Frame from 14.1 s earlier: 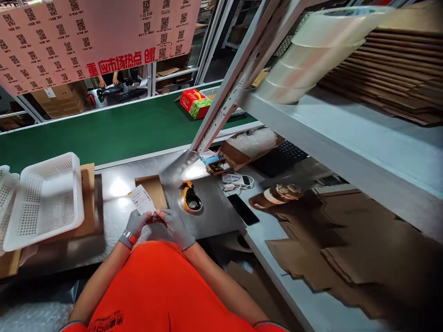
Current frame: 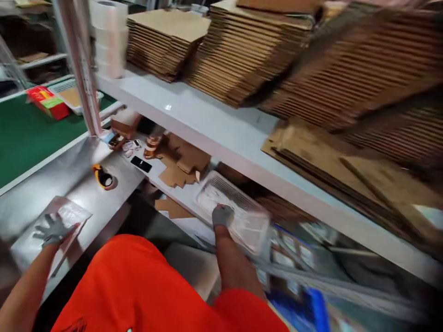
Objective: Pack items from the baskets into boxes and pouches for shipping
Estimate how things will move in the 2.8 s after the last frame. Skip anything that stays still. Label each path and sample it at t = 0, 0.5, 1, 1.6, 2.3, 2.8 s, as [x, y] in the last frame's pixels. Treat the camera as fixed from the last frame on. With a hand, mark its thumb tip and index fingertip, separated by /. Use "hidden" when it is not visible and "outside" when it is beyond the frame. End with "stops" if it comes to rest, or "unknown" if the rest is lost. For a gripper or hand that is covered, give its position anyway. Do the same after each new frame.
white bubble pouch: [52, 235] [63, 231] [60, 231] [72, 232] [70, 235] [69, 237]
left hand: [83, 223]/[58, 215] [83, 223]/[64, 214] [88, 221]/[72, 203] [90, 233]/[77, 208] [90, 228]/[74, 210] [81, 209]/[72, 202]

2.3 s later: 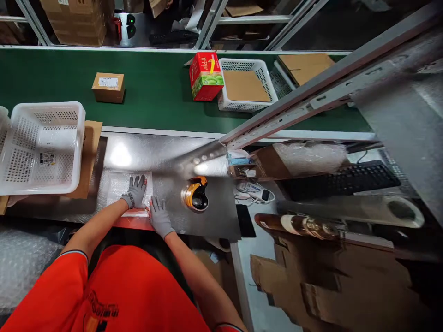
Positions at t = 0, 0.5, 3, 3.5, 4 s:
white bubble pouch: [129, 194] [128, 194] [144, 189] [148, 191] [148, 191]
white shipping label: hidden hidden [163, 204] [173, 213] [179, 218]
left hand: [146, 209]/[147, 182] [153, 188]/[151, 175] [152, 203]/[156, 195] [174, 226]/[170, 223] [180, 233]/[175, 229]

